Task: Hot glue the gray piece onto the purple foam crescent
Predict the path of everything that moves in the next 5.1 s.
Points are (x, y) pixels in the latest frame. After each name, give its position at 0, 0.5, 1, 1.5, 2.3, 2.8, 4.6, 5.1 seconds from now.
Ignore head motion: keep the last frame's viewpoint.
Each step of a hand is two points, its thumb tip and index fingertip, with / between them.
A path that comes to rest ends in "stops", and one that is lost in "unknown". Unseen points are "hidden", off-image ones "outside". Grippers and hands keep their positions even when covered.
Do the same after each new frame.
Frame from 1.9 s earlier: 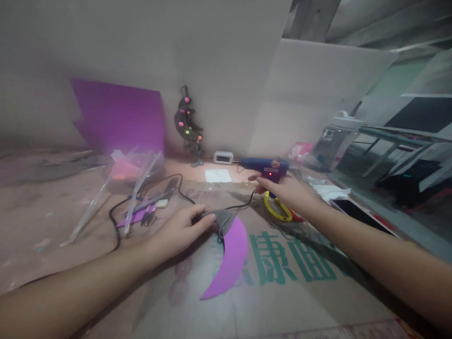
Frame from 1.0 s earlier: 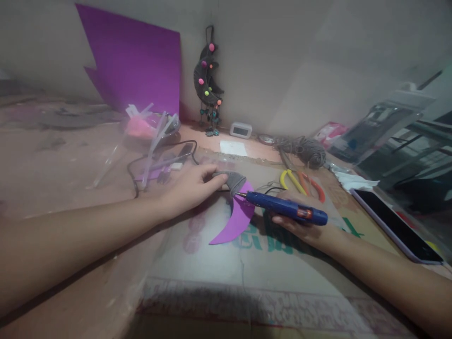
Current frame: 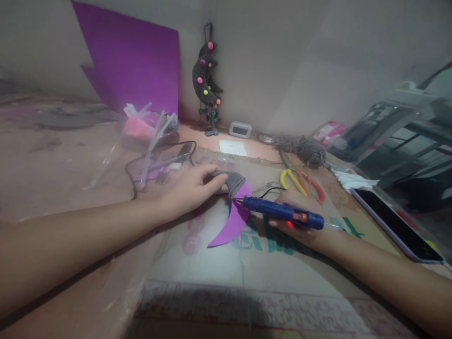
right hand: (268, 222)/(276, 218) (267, 222)/(276, 218) (267, 223)/(276, 217) (267, 221)/(276, 218) (271, 214)/(281, 214) (270, 215)/(278, 213) (273, 211)/(272, 205) (272, 211)/(275, 208)

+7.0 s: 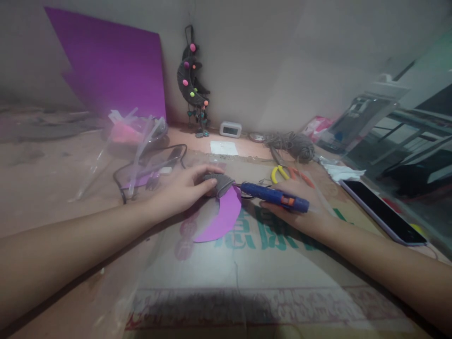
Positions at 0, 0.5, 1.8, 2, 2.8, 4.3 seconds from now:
blue hot glue gun: (276, 197) (276, 194) (248, 132) (244, 137) stops
right hand: (264, 203)/(268, 200) (266, 198)/(271, 198) (247, 140)/(248, 137) (243, 146)/(247, 143) (243, 178)/(235, 168) (245, 182)/(243, 185)

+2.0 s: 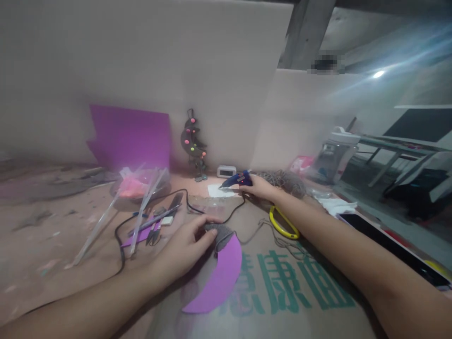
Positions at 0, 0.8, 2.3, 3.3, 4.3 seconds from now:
purple foam crescent with gray yarn wrapping: (228, 258) (229, 257) (229, 259) (233, 240) (240, 242)
left hand: (218, 231)/(222, 224) (218, 231)/(221, 223) (217, 234)/(222, 225) (216, 223)/(207, 222) (224, 236)/(213, 252)
right hand: (239, 188)/(242, 185) (241, 226)/(233, 214) (244, 229)/(243, 232) (241, 236)/(244, 245) (250, 235)/(236, 227)

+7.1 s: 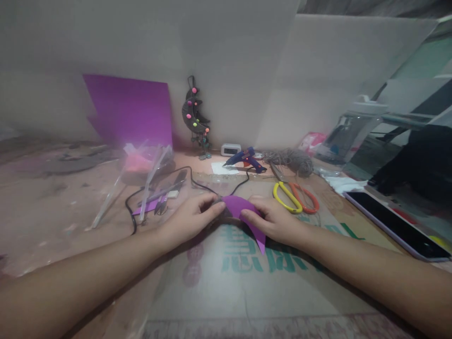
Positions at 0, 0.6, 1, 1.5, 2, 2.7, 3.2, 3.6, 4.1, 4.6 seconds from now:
left hand: (227, 204)/(223, 214) (225, 205)/(222, 216) (227, 205)/(222, 217) (229, 205)/(223, 215) (226, 206)/(219, 219) (228, 206)/(227, 215) (231, 212)/(229, 210) (229, 212)/(230, 208) (229, 211)/(227, 200) (231, 213)/(226, 205)

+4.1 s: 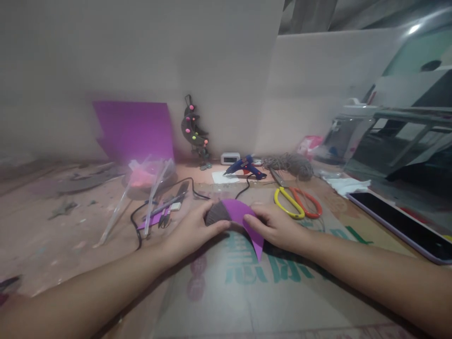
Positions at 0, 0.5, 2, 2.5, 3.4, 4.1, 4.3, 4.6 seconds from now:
left hand: (229, 220)/(227, 209) (231, 222)/(227, 215) (221, 209)/(220, 218) (219, 206)/(221, 214) (218, 207)/(218, 214) (224, 213)/(220, 220) (224, 211)/(224, 216) (221, 208)/(222, 221)

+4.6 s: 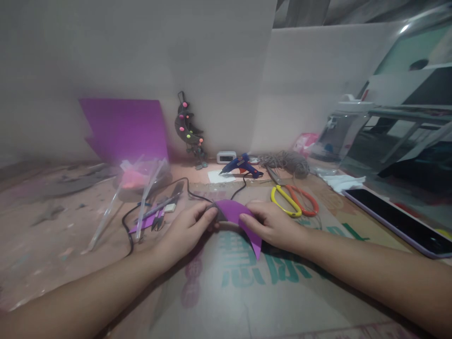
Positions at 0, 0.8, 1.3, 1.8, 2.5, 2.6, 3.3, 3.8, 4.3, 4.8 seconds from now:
left hand: (217, 209)/(218, 222) (221, 215)/(218, 225) (221, 215)/(221, 223) (226, 223)/(225, 223) (227, 230)/(228, 225) (226, 228)/(227, 225) (228, 229)/(228, 225) (220, 213)/(217, 227) (215, 207)/(213, 219) (217, 210)/(214, 221)

